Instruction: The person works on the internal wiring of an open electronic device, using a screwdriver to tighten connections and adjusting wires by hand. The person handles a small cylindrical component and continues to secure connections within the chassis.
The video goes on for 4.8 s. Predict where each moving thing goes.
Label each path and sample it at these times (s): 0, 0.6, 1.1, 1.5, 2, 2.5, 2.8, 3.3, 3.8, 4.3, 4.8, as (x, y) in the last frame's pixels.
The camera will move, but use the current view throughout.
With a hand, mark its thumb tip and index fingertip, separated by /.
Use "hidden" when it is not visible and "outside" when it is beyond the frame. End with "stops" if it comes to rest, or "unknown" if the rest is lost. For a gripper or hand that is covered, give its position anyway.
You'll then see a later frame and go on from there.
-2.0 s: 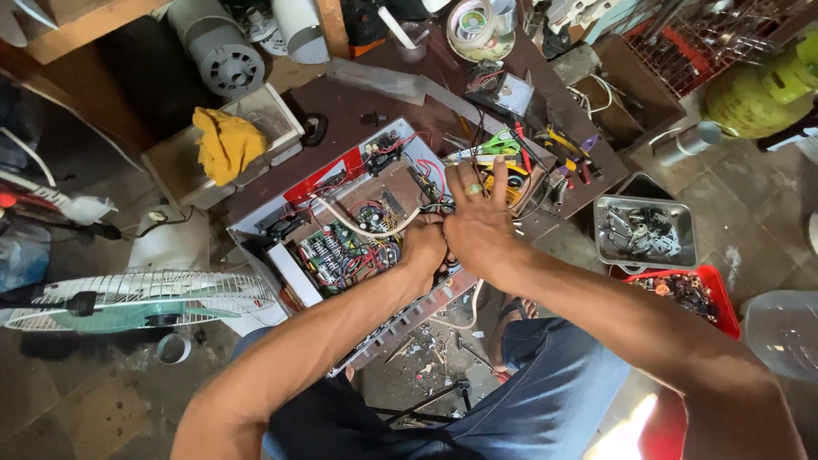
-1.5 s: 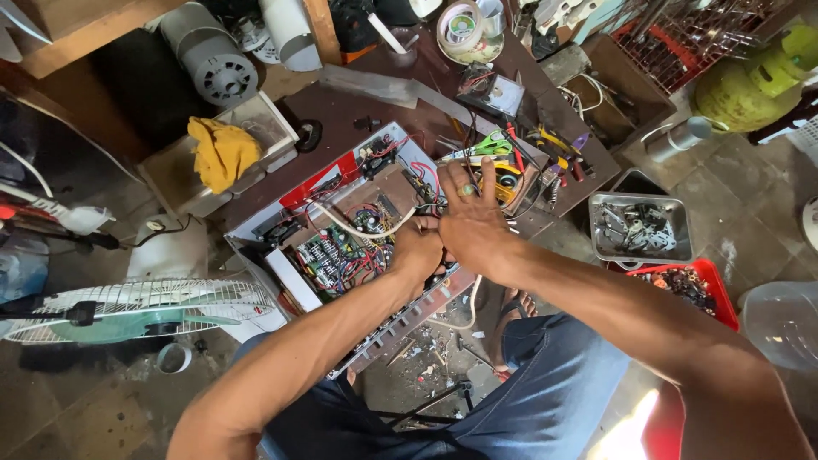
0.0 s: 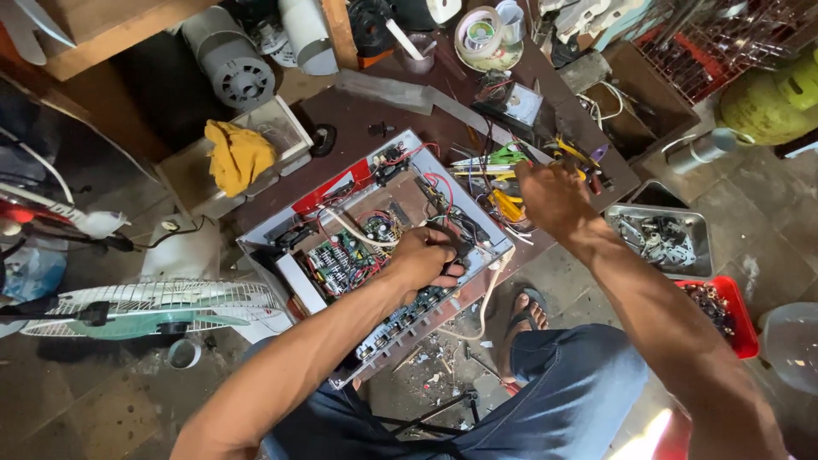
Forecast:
black electrical tape roll: (451, 259) (447, 255) (449, 259) (451, 261) (303, 165) (290, 150) (284, 143) (276, 134) stops
dark-handled scissors: hidden (493, 243) (477, 246) (476, 248) (572, 182) (540, 193) (532, 200) stops
thin black wire: (444, 227) (441, 226) (443, 224) (445, 224) (432, 251) (432, 251) (432, 251) (447, 235) (462, 219) stops
left hand: (453, 251)/(448, 243) (446, 243)/(450, 237) (448, 242)/(447, 236) (445, 241)/(445, 234) (333, 163)/(331, 158) (294, 148)/(296, 133) (288, 139)/(286, 131) (447, 247)/(453, 248) (457, 247)/(464, 250) (455, 248)/(463, 252) (458, 255)/(458, 251)
right hand: (528, 199)/(526, 187) (568, 227)/(562, 230) (541, 282)/(505, 262) (520, 273)/(504, 265) (583, 199)/(576, 182) (546, 202)/(547, 211) (537, 213)/(538, 202) (517, 230)/(514, 222) (534, 237)/(533, 227) (537, 239)/(539, 229) (538, 237)/(540, 230)

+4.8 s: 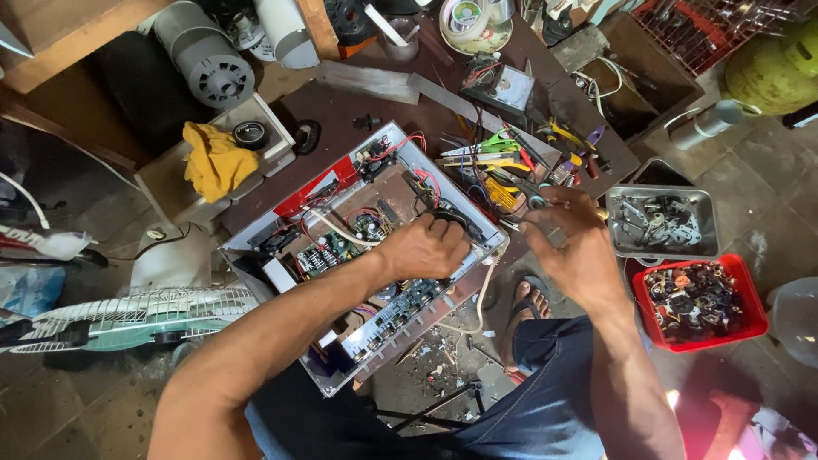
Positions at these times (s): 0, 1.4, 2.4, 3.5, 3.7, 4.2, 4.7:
left hand: (448, 249)/(448, 246) (462, 233)/(439, 230) (460, 245)/(461, 232) (444, 252)/(443, 251) (443, 252)/(445, 250) (454, 251)/(452, 255) (437, 253)/(444, 252)
right hand: (528, 228)/(530, 220) (523, 237)/(526, 222) (518, 247)/(520, 229) (517, 250)/(519, 231) stops

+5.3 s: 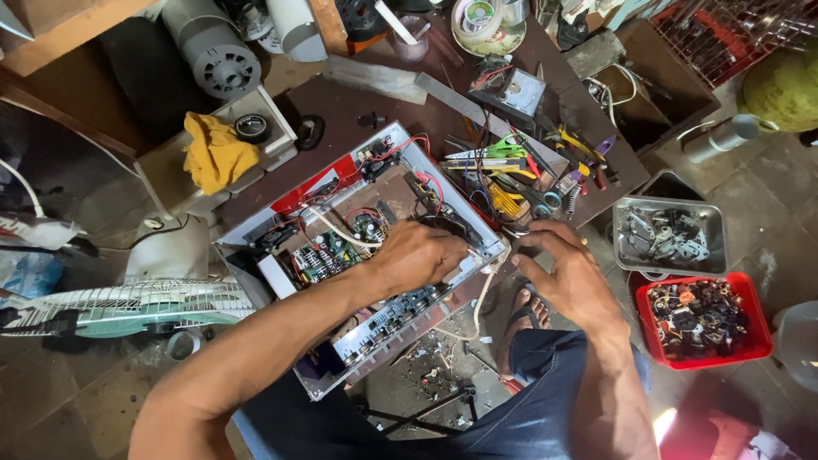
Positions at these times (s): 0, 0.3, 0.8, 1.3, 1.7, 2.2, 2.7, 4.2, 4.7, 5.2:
thin black wire: (450, 226) (451, 228) (455, 238) (459, 240) (461, 239) (459, 228) (460, 227) hidden hidden (459, 243)
left hand: (459, 260)/(453, 264) (439, 274)/(433, 274) (324, 214)/(322, 197) (345, 215)/(342, 199) (414, 247)/(421, 215) (476, 251)/(470, 220) (479, 249)/(466, 220) (471, 256)/(464, 233) (475, 257)/(467, 233) (467, 252)/(470, 233)
right hand: (519, 264)/(522, 245) (526, 249)/(525, 235) (466, 249)/(479, 253) (481, 243)/(487, 252) (482, 247)/(486, 247) (485, 237)/(488, 242) (488, 246)/(479, 245) (498, 234)/(489, 253) (492, 231)/(483, 252) (541, 202)/(534, 199)

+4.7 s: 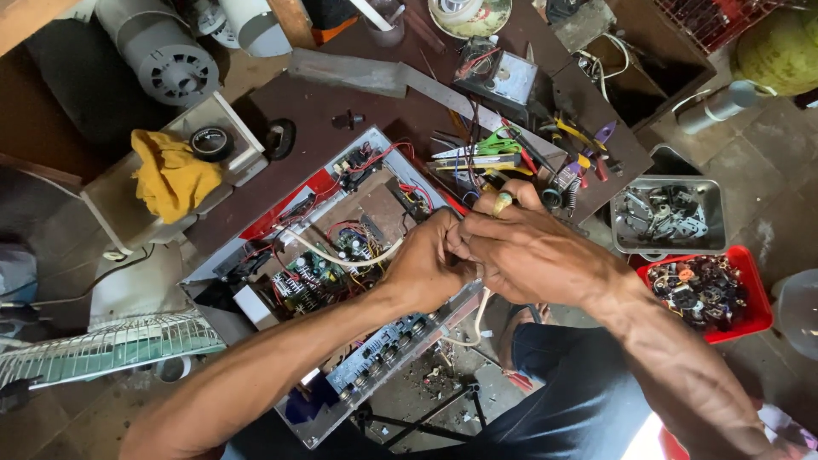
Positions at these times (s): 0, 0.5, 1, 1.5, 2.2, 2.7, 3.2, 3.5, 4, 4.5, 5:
small white wire sleeve: hidden hidden hidden hidden hidden hidden hidden (525, 220) (496, 246) stops
left hand: (473, 274)/(463, 249) (464, 268)/(466, 249) (413, 268)/(419, 234) (331, 265)/(323, 232) (381, 267)/(392, 252) (463, 267)/(472, 273) (464, 262)/(480, 261) (471, 262)/(473, 238) (470, 264)/(465, 244) stops
right hand: (491, 248)/(482, 270) (543, 209)/(534, 205) (557, 220)/(547, 215) (528, 225)/(541, 251) (531, 232)/(529, 238) (526, 245)/(535, 253) (528, 235)/(522, 235) (533, 226)/(524, 217) (503, 255)/(495, 242) (498, 250)/(497, 228) (497, 251)/(493, 232)

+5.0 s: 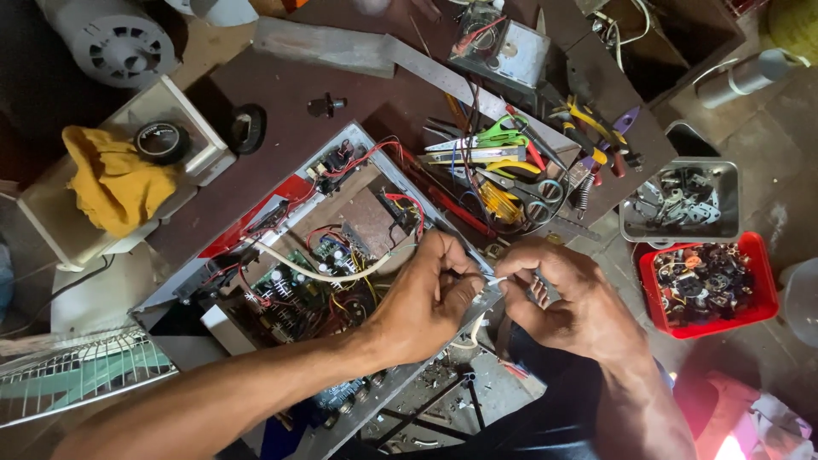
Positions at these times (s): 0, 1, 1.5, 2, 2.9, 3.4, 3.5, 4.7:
thin black wire: (454, 276) (451, 276) (432, 258) (415, 243) (423, 249) (422, 247) stops
left hand: (468, 285)/(462, 268) (466, 289)/(464, 261) (459, 304)/(460, 265) (449, 306)/(450, 266) (448, 300)/(433, 267) (452, 305)/(438, 274) (452, 307)/(438, 276) (446, 303)/(434, 283)
right hand: (499, 285)/(495, 265) (494, 285)/(474, 279) (470, 292)/(455, 267) (497, 308)/(450, 279) (488, 289)/(473, 285) (492, 276)/(478, 295) (494, 281)/(478, 296) (480, 260)/(452, 282)

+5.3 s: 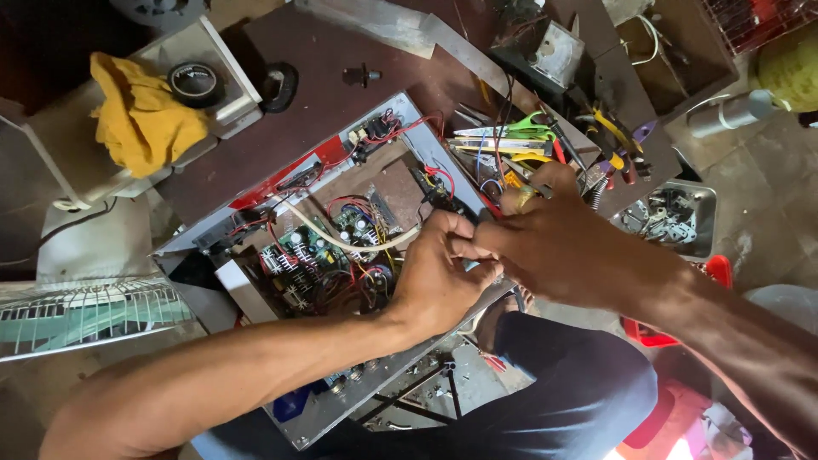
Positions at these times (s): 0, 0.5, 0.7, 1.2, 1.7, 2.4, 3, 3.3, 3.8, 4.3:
thin black wire: (448, 224) (450, 224) (450, 224) (446, 223) (454, 226) (461, 228) (466, 244) (468, 251) (472, 264) (474, 263)
left hand: (497, 268)/(476, 237) (482, 274)/(480, 240) (471, 268)/(465, 251) (493, 278)/(474, 255) (502, 268)/(507, 264) (489, 279)/(506, 263) (492, 279)/(480, 253) (502, 276)/(485, 247) (501, 276)/(487, 243) (495, 280)/(489, 245)
right hand: (516, 253)/(508, 256) (525, 258)/(493, 252) (531, 259)/(508, 265) (530, 253)/(502, 248) (519, 254)/(512, 257) (539, 247)/(520, 259) (537, 247)/(525, 268) (523, 256)/(513, 265) (544, 249)/(514, 270) (514, 262)/(525, 268)

